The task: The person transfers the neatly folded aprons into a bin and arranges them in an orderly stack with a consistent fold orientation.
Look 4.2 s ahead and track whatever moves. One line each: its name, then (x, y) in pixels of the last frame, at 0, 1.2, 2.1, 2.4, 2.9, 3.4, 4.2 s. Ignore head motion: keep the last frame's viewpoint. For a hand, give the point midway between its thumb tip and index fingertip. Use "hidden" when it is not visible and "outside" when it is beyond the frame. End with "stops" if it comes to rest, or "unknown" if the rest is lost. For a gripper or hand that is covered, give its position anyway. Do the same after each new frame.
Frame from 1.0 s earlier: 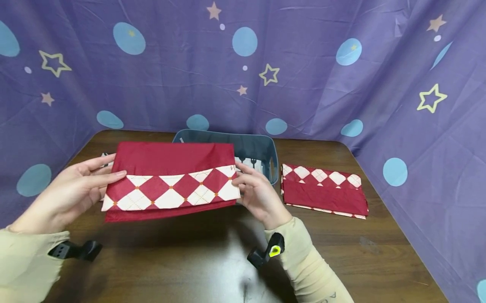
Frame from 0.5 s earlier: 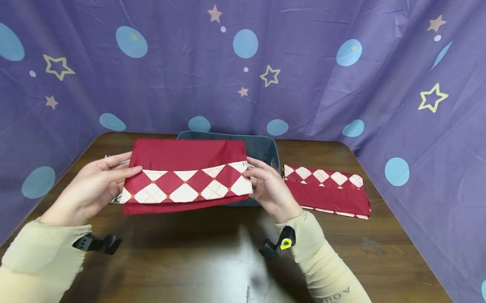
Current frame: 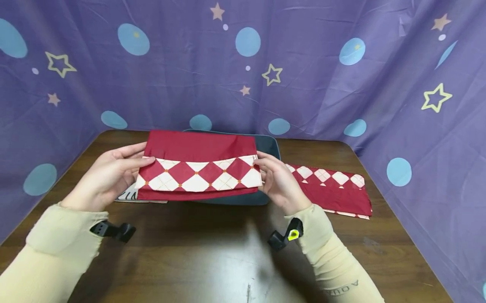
red apron with white diamond pattern: (200, 164) (219, 147) (222, 152) (223, 154) (224, 171) stops
left hand: (145, 150) (170, 126) (174, 127) (175, 129) (173, 132) (177, 132) (184, 124)
right hand: (250, 155) (258, 144) (261, 147) (261, 148) (261, 149) (264, 147) (272, 139)

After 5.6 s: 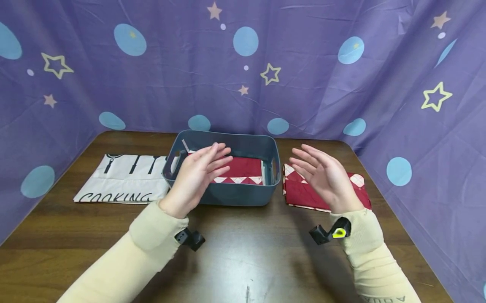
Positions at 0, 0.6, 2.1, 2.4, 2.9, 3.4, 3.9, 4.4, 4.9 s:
left hand: (216, 145) (232, 161) (269, 195) (274, 195) (281, 195) (283, 195) stops
right hand: (299, 147) (311, 159) (333, 187) (339, 189) (349, 188) (358, 187) (363, 187) stops

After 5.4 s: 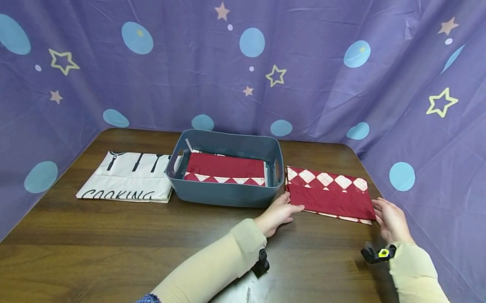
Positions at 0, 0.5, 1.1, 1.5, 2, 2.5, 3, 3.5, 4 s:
red apron with white diamond pattern: (330, 194) (330, 196) (331, 200) (331, 202) (332, 205) (332, 208) stops
left hand: (291, 200) (292, 203) (295, 210) (295, 212) (294, 214) (291, 216) (291, 210) (289, 203) (286, 205)
right hand: (370, 198) (371, 201) (373, 205) (374, 206) (373, 206) (371, 208) (375, 209) (374, 205) (368, 208)

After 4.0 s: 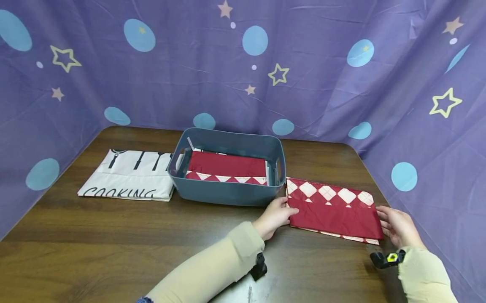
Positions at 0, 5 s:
red apron with white diamond pattern: (334, 210) (321, 175)
left hand: (288, 204) (265, 160)

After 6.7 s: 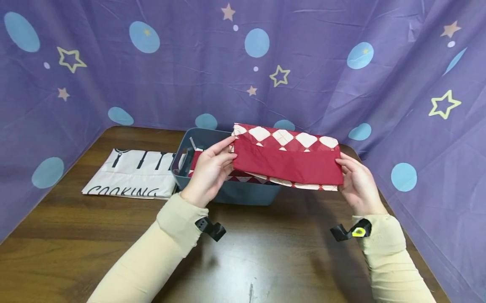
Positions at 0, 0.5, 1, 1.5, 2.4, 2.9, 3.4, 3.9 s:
red apron with white diamond pattern: (287, 157) (277, 153) (266, 149) (256, 145) (242, 145) (238, 148) (236, 152) (231, 162)
left hand: (230, 143) (220, 140) (209, 137) (199, 134) (187, 133) (185, 137) (184, 141) (180, 143)
right hand: (329, 154) (319, 150) (307, 146) (298, 141) (284, 141) (280, 144) (278, 148) (277, 150)

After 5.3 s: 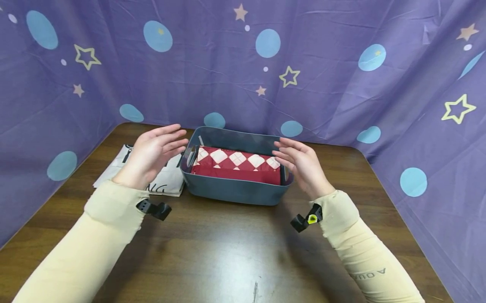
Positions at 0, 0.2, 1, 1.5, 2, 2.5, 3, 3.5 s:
left hand: (172, 129) (167, 129) (141, 131) (131, 140) (127, 148) (124, 154) (118, 159) unknown
right hand: (276, 144) (271, 144) (251, 153) (237, 162) (223, 171) (208, 182) (194, 194) (187, 197)

